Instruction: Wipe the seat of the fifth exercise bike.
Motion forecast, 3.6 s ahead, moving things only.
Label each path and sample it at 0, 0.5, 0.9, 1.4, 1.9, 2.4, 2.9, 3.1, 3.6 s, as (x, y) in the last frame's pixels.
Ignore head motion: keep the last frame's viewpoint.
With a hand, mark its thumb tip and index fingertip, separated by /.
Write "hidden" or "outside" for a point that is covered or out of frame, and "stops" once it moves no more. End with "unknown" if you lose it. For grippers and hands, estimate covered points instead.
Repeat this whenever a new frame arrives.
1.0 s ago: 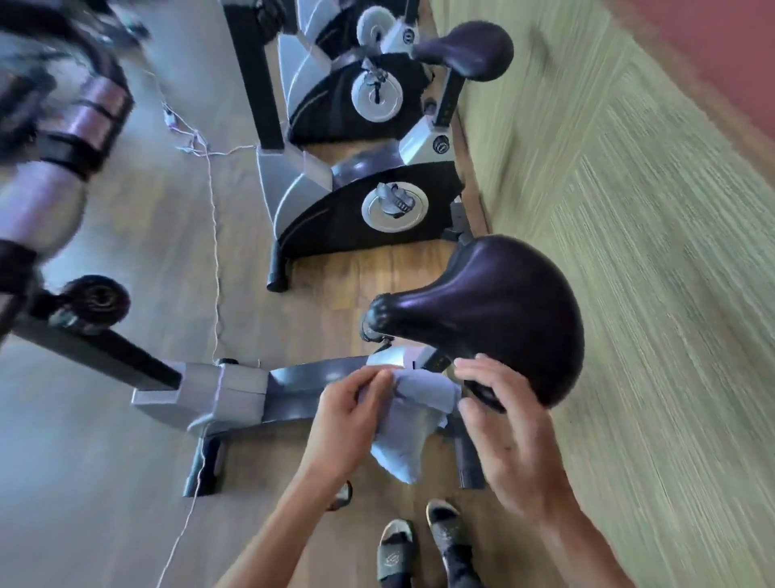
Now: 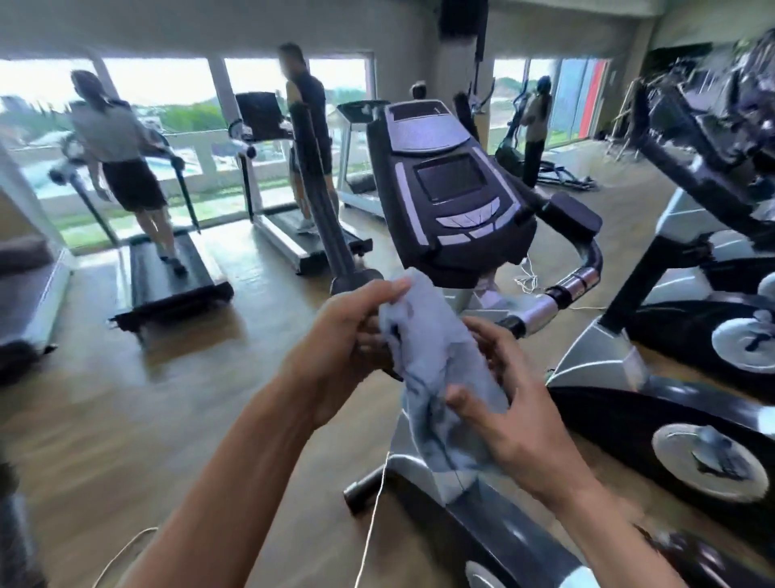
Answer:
light blue cleaning cloth: (438, 370) (294, 322) (270, 323) (264, 343) (266, 283) (325, 221) (327, 239) (315, 240) (308, 248)
left hand: (424, 295)/(420, 318) (285, 266)/(299, 276) (222, 229)/(223, 298) (238, 336)/(250, 301) (247, 291)/(242, 304) (296, 194)/(287, 214) (296, 214)/(292, 228) (297, 211)/(297, 225) (300, 187)/(299, 212)
right hand: (448, 398)/(454, 323) (276, 428)/(320, 272) (327, 266)/(313, 283) (238, 234)/(249, 260) (256, 154)/(268, 149) (351, 170)/(361, 166) (359, 201)/(369, 166) (351, 203)/(355, 197) (334, 229)/(360, 246)

